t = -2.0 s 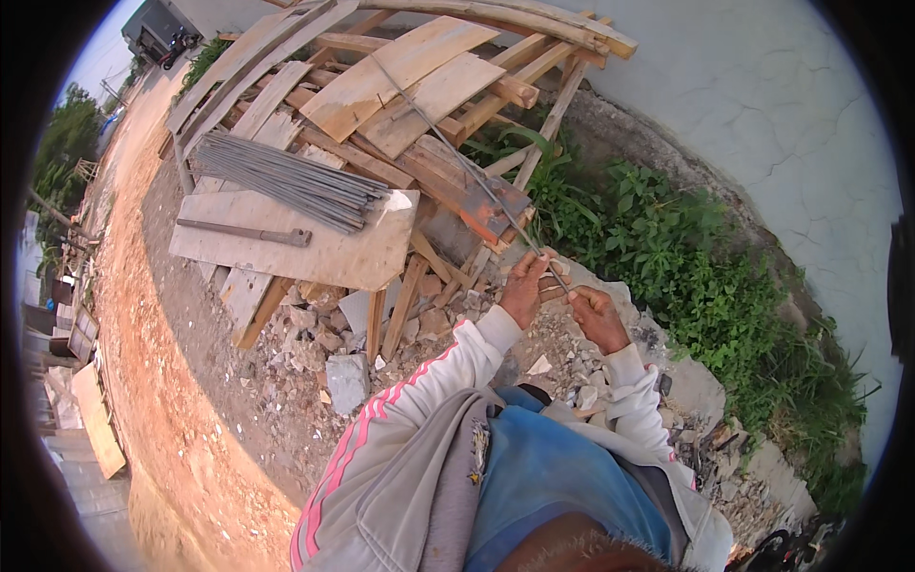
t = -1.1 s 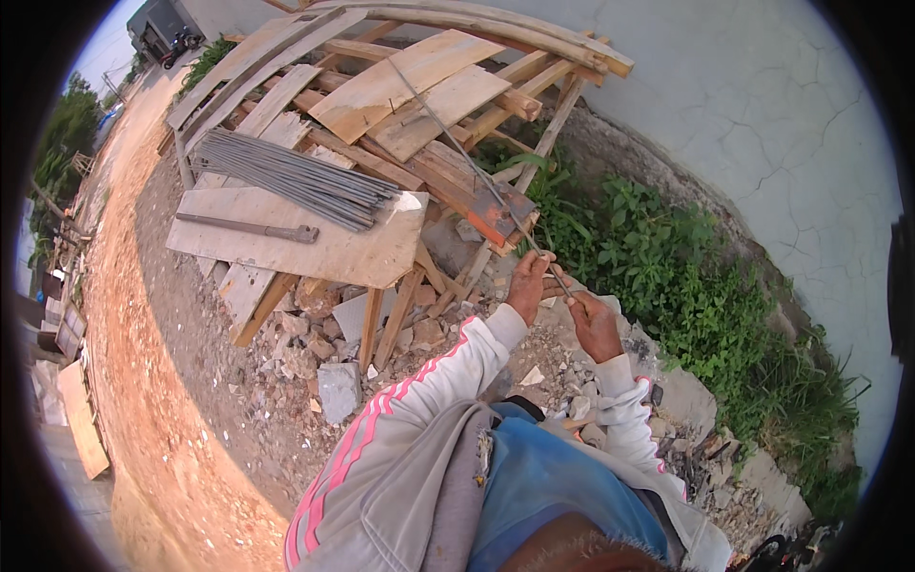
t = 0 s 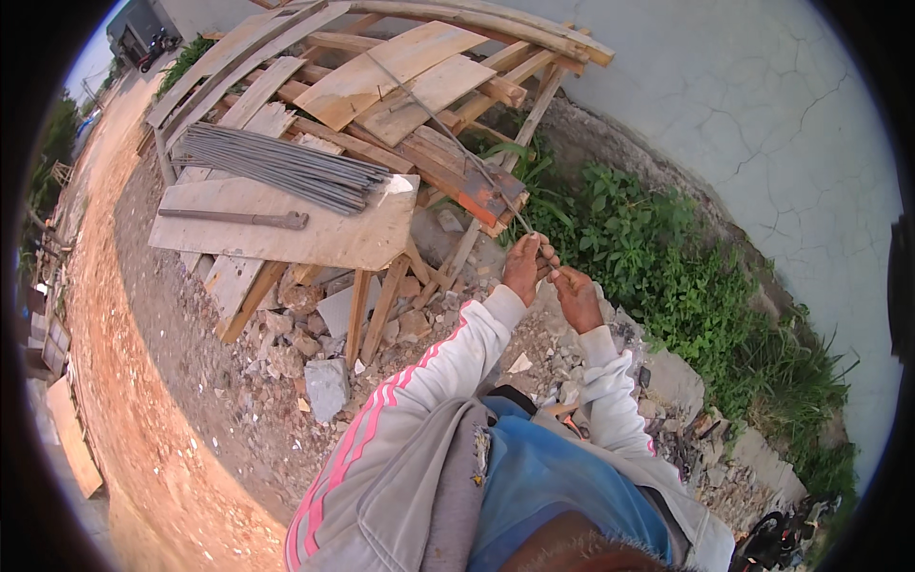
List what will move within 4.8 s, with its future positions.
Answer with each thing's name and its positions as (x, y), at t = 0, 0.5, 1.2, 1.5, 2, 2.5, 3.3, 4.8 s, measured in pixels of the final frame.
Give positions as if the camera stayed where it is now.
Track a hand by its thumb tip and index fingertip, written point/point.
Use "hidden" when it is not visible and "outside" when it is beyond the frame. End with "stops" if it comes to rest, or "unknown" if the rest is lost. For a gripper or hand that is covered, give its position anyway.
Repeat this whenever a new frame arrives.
thin steel rebar rod: (467, 156) (471, 171) (523, 224) (532, 241) (535, 235) (526, 232) (548, 242) (503, 205)
left hand: (533, 235)/(543, 243) (523, 224)/(537, 225) (565, 265)/(574, 274) (569, 286)/(576, 296) (556, 257)/(566, 263) (585, 298)/(592, 309) (563, 256)/(574, 263) (524, 249)/(532, 248)
right hand: (553, 272)/(551, 281) (585, 292)/(581, 306) (653, 375)/(647, 391) (638, 406)/(632, 420) (653, 391)/(647, 405) (614, 341)/(612, 356) (644, 355)/(642, 369) (605, 327)/(604, 335)

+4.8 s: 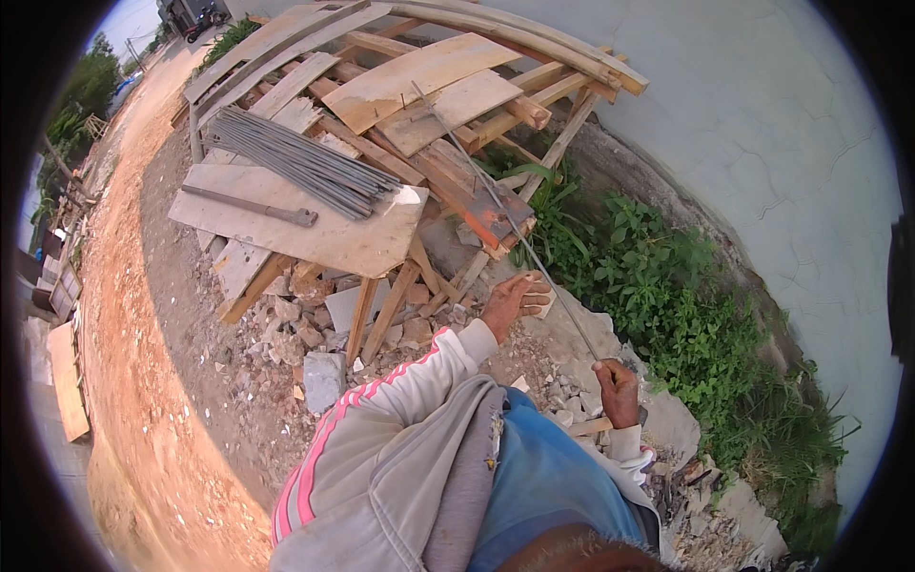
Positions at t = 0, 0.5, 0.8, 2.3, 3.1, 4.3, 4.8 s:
thin steel rebar rod: (515, 227) (500, 190) (464, 154) (471, 132) (431, 157) (439, 124) (434, 121)
rusty rebar bending wrench: (247, 204) (247, 204) (242, 207) (571, 262) (621, 268) (591, 249) (623, 234)
left hand: (528, 276)/(538, 275) (329, 240)/(333, 236) (279, 201)/(253, 208) (532, 256)/(547, 231) (437, 153)/(429, 165) (456, 146)/(449, 150) (453, 147)/(448, 150)
right hand: (599, 366)/(598, 373) (582, 323)/(582, 333) (549, 268)/(552, 277) (586, 299)/(595, 284) (627, 330)/(627, 338) (642, 278)/(657, 278) (641, 250)/(658, 241)

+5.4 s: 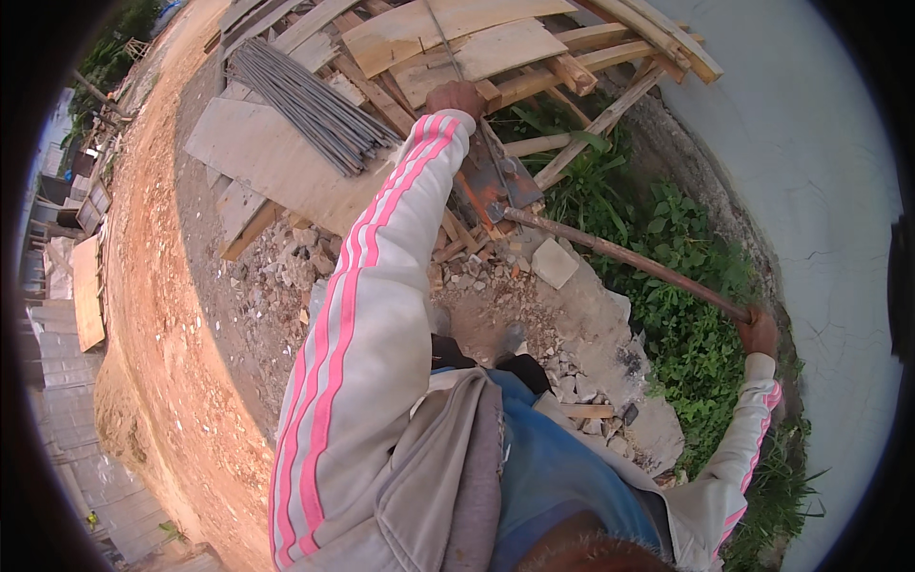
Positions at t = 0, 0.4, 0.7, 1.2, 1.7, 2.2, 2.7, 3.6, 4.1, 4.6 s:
thin steel rebar rod: (460, 74) (461, 68) (469, 74) (472, 83) (475, 88) (474, 83) (475, 79) (474, 77) (477, 82) (457, 72)
rusty rebar bending wrench: (635, 259) (629, 285) (595, 339) (551, 359) (553, 361) (483, 364) (472, 371) (399, 333) (383, 302) (459, 339)
left hand: (477, 98)/(467, 101) (485, 95)/(476, 97) (502, 101)/(489, 101) (516, 132)/(517, 121) (519, 134)/(520, 118) (528, 140)/(531, 123) (531, 147)/(533, 132) (533, 145)/(536, 132) (529, 141)/(538, 134) (520, 134)/(530, 142)
right hand: (736, 312)/(747, 318) (714, 364)/(720, 380) (604, 472)/(608, 477) (512, 490)/(517, 500) (511, 490)/(513, 500) (386, 464)/(386, 477) (363, 453)/(357, 463) (299, 389)/(287, 393) (280, 345)/(277, 350) (301, 397)/(303, 406)

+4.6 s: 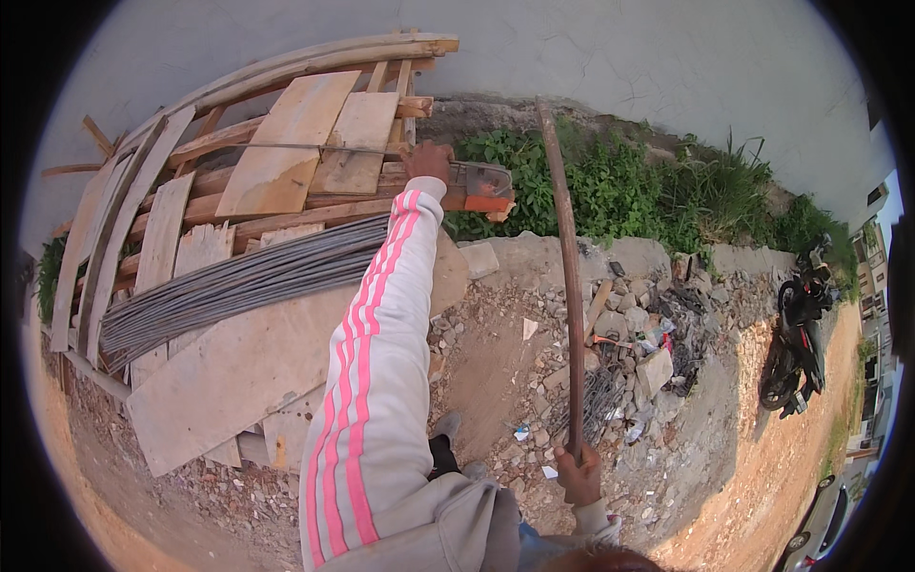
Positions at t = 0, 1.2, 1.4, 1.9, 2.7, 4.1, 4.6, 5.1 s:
thin steel rebar rod: (369, 150) (616, 113) (562, 186) (514, 197) (489, 188) (472, 186) (487, 197) (501, 207)
rusty rebar bending wrench: (570, 265) (712, 171) (638, 175) (614, 188) (559, 163) (555, 175) (572, 150) (561, 187)
right hand: (557, 450)/(561, 458) (669, 283)/(669, 275) (652, 291)/(651, 284) (647, 283)/(647, 287) (619, 219)/(627, 225) (614, 236)/(619, 242) (635, 211)/(645, 215) (629, 192)/(639, 190)

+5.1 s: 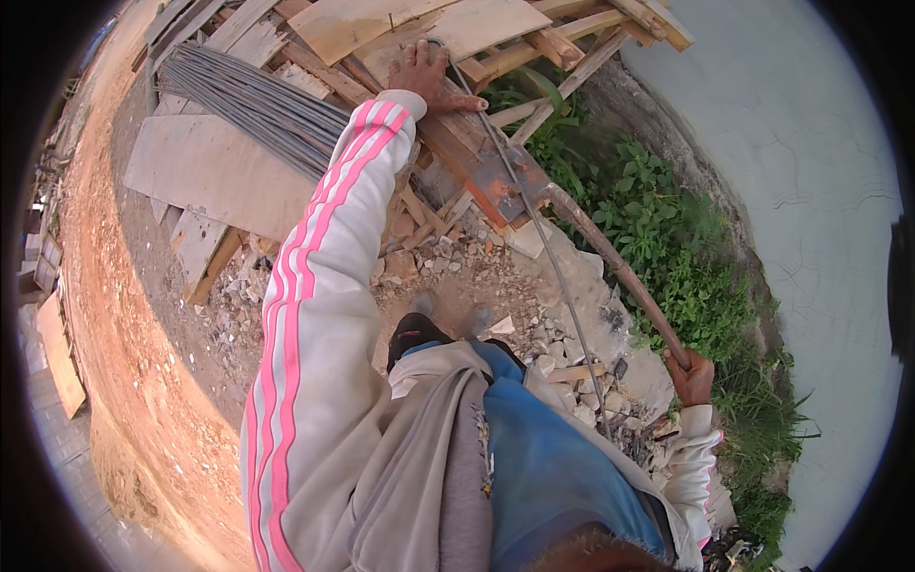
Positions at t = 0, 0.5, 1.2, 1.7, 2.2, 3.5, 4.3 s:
thin steel rebar rod: (536, 222) (535, 223) (533, 229) (531, 232) (521, 262) (496, 227) (500, 224)
rusty rebar bending wrench: (623, 269) (628, 244) (609, 236) (619, 302) (594, 327) (503, 386) (508, 368)
right hand: (668, 354)/(679, 364) (705, 285)/(712, 286) (693, 260)/(703, 271) (646, 360)/(653, 363) (584, 421)/(587, 428) (469, 433)/(474, 448) (473, 426)/(480, 439)

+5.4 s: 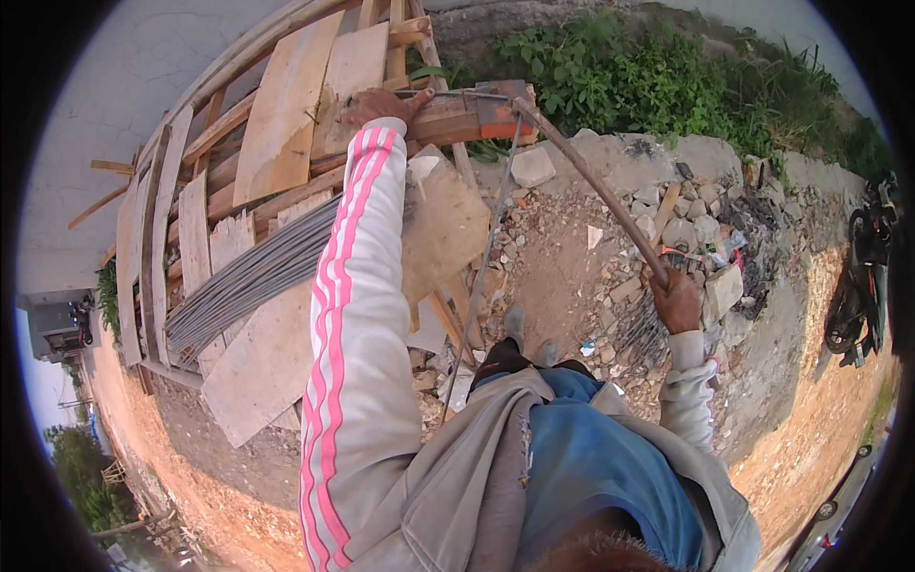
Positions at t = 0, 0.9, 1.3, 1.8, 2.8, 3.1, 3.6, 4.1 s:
thin steel rebar rod: (510, 154) (519, 136) (533, 123) (523, 8) (507, 96) (506, 97) stops
rusty rebar bending wrench: (622, 214) (595, 185) (552, 193) (662, 89) (554, 54) (560, 57) (559, 58) (547, 72)
left hand: (426, 94)/(379, 107) (415, 97)/(386, 90) (401, 70)/(366, 65) (284, 49)/(279, 55) (446, 249)/(445, 252) (434, 251)/(429, 252) (444, 252)/(436, 254) (463, 143)/(447, 134)
right hand: (652, 275)/(660, 276) (563, 256)/(560, 253) (502, 268)/(490, 264) (589, 146)/(578, 145) (631, 115)/(634, 119) (633, 122)/(636, 127) (630, 123)/(632, 128) (619, 128)/(622, 131)

